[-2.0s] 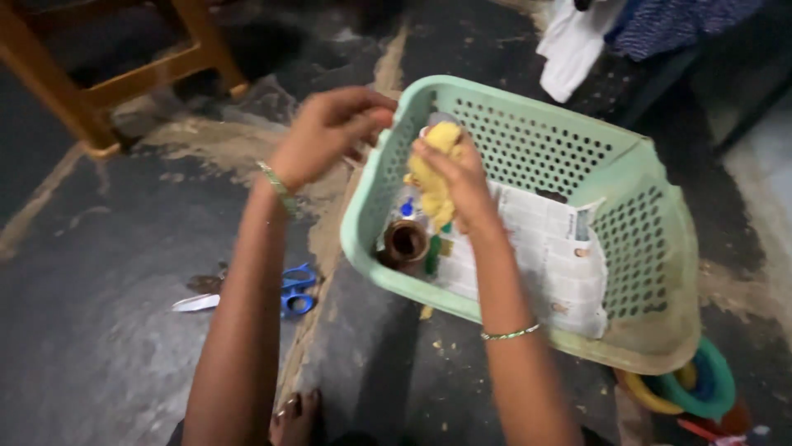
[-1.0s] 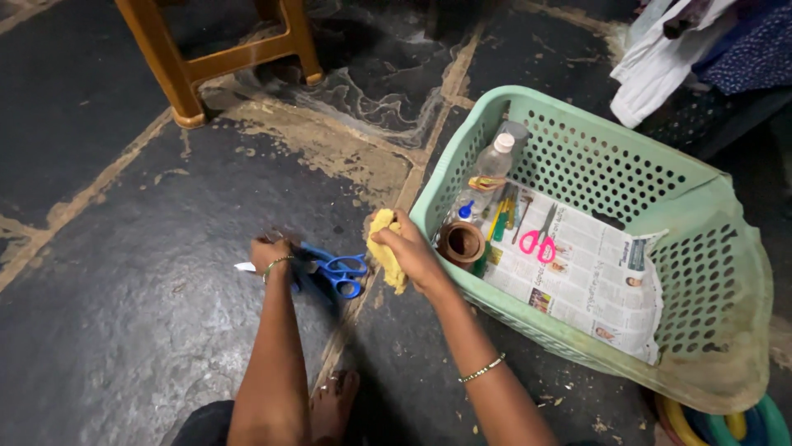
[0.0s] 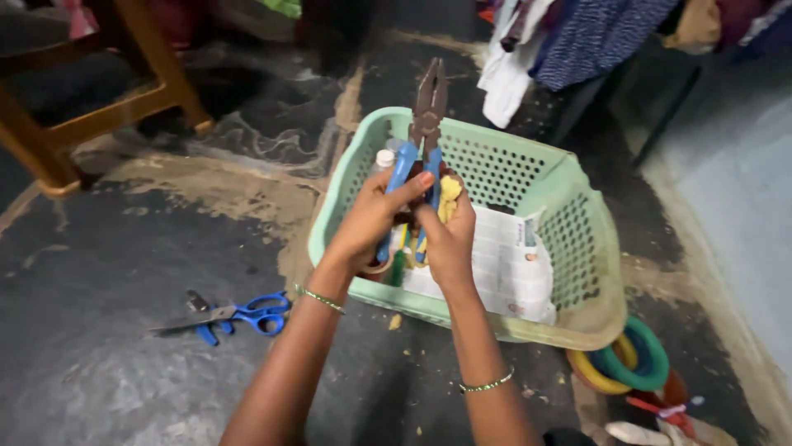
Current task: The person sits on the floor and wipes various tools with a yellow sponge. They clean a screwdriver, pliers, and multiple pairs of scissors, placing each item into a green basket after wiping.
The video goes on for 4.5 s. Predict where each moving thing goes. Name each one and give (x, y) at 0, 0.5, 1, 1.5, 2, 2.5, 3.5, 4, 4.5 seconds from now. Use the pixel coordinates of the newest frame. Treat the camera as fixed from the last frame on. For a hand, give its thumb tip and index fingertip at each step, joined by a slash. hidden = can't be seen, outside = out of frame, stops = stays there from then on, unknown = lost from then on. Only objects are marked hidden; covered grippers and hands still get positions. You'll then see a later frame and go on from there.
yellow sponge: (445, 201) (547, 171) (676, 143) (620, 190) (663, 185) (622, 210) (642, 186) (542, 235) (566, 223)
blue-handled pliers: (421, 149) (531, 176) (582, 243) (594, 206) (616, 212) (593, 216) (600, 214) (546, 146) (571, 177)
left hand: (425, 175)/(430, 176) (518, 219)/(517, 197) (559, 270)/(573, 228) (547, 265)/(552, 223) (601, 281)/(549, 226) (573, 268)/(549, 221) (556, 235)/(546, 264) (514, 184)/(511, 215) (524, 197)/(534, 230)
right hand: (417, 203)/(428, 175) (523, 180)/(575, 142) (651, 127)/(659, 108) (570, 180)/(611, 165) (620, 177)/(635, 161) (584, 198)/(625, 175) (617, 163)/(602, 167) (523, 225)/(554, 206) (533, 228)/(545, 194)

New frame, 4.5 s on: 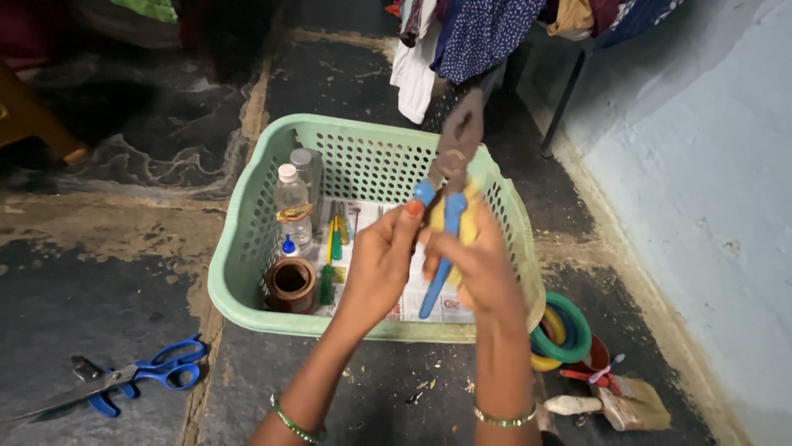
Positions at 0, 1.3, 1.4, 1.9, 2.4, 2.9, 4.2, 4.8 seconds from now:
yellow sponge: (460, 225) (450, 152) (454, 191) (438, 264) (409, 295) (441, 228) (412, 285) (428, 202)
blue-handled pliers: (447, 183) (419, 189) (421, 183) (444, 201) (389, 154) (432, 168) (383, 150) (404, 148)
left hand: (412, 206)/(431, 236) (416, 221)/(423, 200) (416, 220)/(417, 200) (420, 208)/(422, 219) (368, 159)/(382, 180) (413, 186)/(415, 210) (360, 140)/(374, 177) (409, 148)/(391, 154)
right hand: (429, 235)/(438, 197) (439, 168)/(437, 169) (429, 188)/(434, 184) (436, 244)/(428, 264) (413, 275)/(407, 302) (433, 229)/(455, 188) (378, 280)/(383, 276) (404, 190)/(405, 179)

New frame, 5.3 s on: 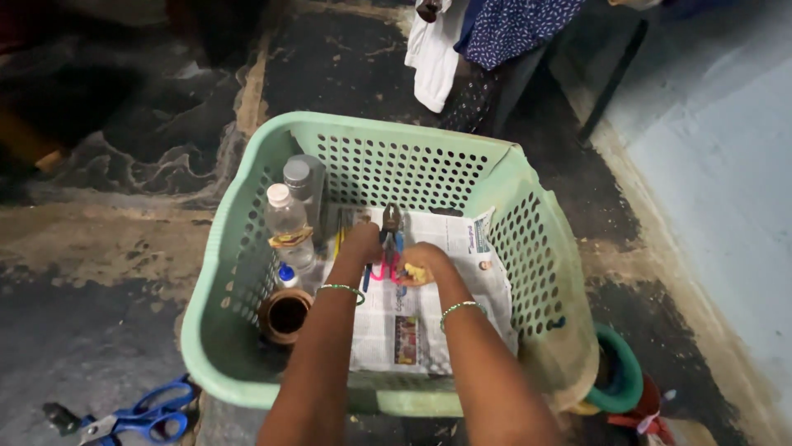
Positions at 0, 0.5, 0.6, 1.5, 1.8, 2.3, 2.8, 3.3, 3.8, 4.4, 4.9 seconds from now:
yellow sponge: (416, 273) (410, 280) (410, 283) (410, 280) (410, 280) (415, 200) (180, 346) (123, 399) outside outside outside
blue-handled pliers: (390, 242) (391, 240) (391, 242) (387, 241) (386, 242) (376, 253) stops
small blue-handled wire stripper: (69, 421) (69, 421) (69, 421) (69, 421) (69, 421) (69, 421) (69, 421) (69, 421) (69, 421) (68, 408) (67, 397)
large blue-handled scissors: (121, 422) (121, 422) (121, 422) (121, 422) (121, 422) (121, 422) (121, 422) (122, 424) (106, 437) outside outside
left hand: (375, 254)/(373, 245) (377, 251)/(375, 242) (375, 244)/(373, 237) (375, 250)/(374, 243) (377, 250)/(370, 240) (397, 216)/(390, 191) (54, 286)/(60, 285) (77, 426)/outside outside (81, 423)/(75, 425) (93, 390)/(67, 398)
right hand: (395, 268)/(396, 271) (399, 267)/(401, 265) (398, 268)/(401, 264) (396, 265)/(398, 259) (396, 266)/(399, 260) (409, 175)/(407, 176) (157, 316)/(152, 306) (99, 378)/(86, 369) outside/(133, 433) outside/(144, 437) outside

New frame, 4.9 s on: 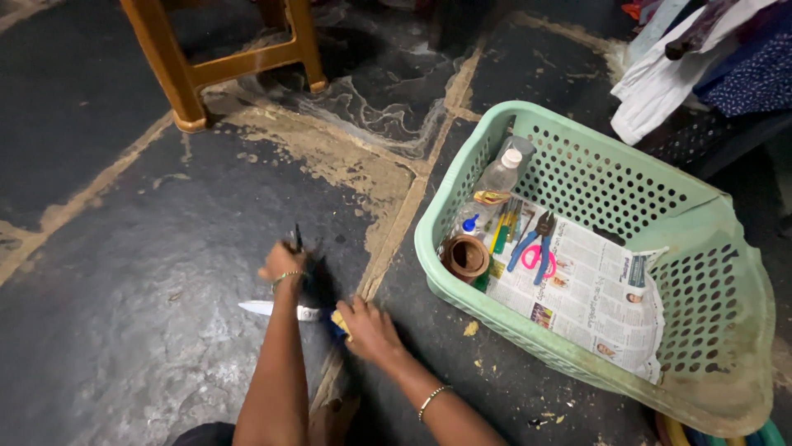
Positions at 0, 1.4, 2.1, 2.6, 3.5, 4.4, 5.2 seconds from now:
yellow sponge: (339, 322) (648, 293) outside outside (766, 268) (752, 282) (789, 252)
small blue-handled wire stripper: (298, 244) (695, 233) (762, 235) (757, 257) outside outside outside
large blue-handled scissors: (309, 315) (369, 315) stops
left hand: (308, 248)/(292, 246) (677, 195)/(635, 232) (711, 229)/(686, 233) (739, 264)/(714, 273) (722, 244)/(705, 275) (719, 254)/(725, 243) (698, 244)/(719, 232)
right hand: (349, 338)/(342, 304) (649, 245)/(644, 244) outside outside outside (764, 267)/(777, 257) (773, 240)/outside

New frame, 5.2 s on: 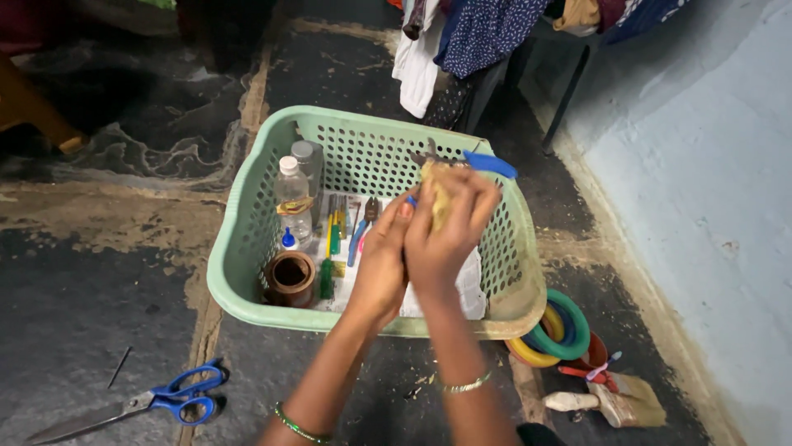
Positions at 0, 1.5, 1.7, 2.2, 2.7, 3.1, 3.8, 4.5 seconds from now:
yellow sponge: (437, 195) (386, 203) (352, 269) (459, 267) (491, 275) (450, 281) (426, 296) (423, 257)
small blue-handled wire stripper: (455, 164) (350, 248) (346, 197) (400, 189) (416, 188) (397, 186) (390, 188) (362, 191)
left hand: (401, 206)/(421, 189) (354, 192)/(390, 186) (322, 190)/(355, 149) (381, 191)/(374, 170) (318, 144)/(410, 179) (335, 163)/(436, 184) (354, 171)/(413, 202) (342, 166)/(381, 192)
right hand: (425, 188)/(436, 180) (370, 193)/(382, 174) (332, 254)/(341, 239) (439, 234)/(427, 239) (476, 229)/(460, 240) (437, 224)/(418, 236) (422, 232)/(404, 211) (425, 212)/(422, 213)

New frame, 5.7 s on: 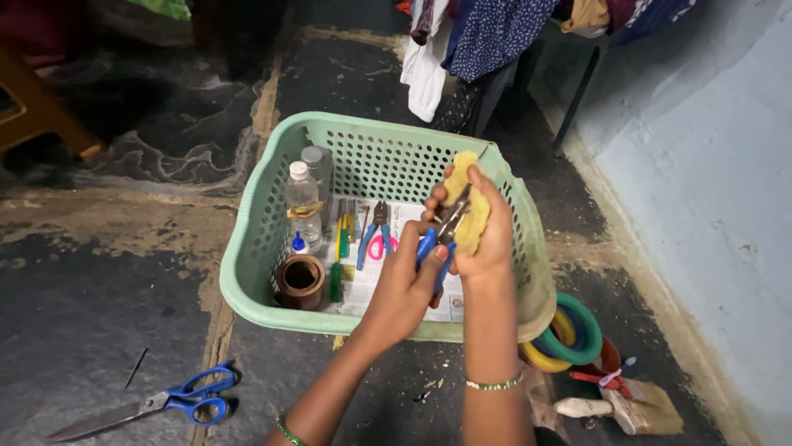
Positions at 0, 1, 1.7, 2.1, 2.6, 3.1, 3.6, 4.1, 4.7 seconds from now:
yellow sponge: (468, 202) (459, 251) (419, 223) (400, 246) (393, 251) (394, 252) (404, 188) (178, 275) (201, 290)
small blue-handled wire stripper: (443, 235) (420, 182) (395, 195) (376, 222) (377, 224) (377, 224) (363, 228) stops
left hand: (445, 250)/(439, 241) (406, 178)/(413, 195) (384, 204)/(384, 199) (364, 229)/(362, 216) (367, 231)/(364, 225) (367, 232)/(363, 223) (392, 191)/(391, 179) (91, 219)/(98, 223) (133, 348)/(123, 356)
right hand: (476, 170)/(450, 173) (428, 227)/(428, 220) (401, 212)/(404, 212) (386, 238)/(393, 240) (385, 240)/(392, 238) (384, 241)/(394, 237) (406, 162)/(402, 166) (176, 234)/(158, 234) (195, 248)/(180, 251)

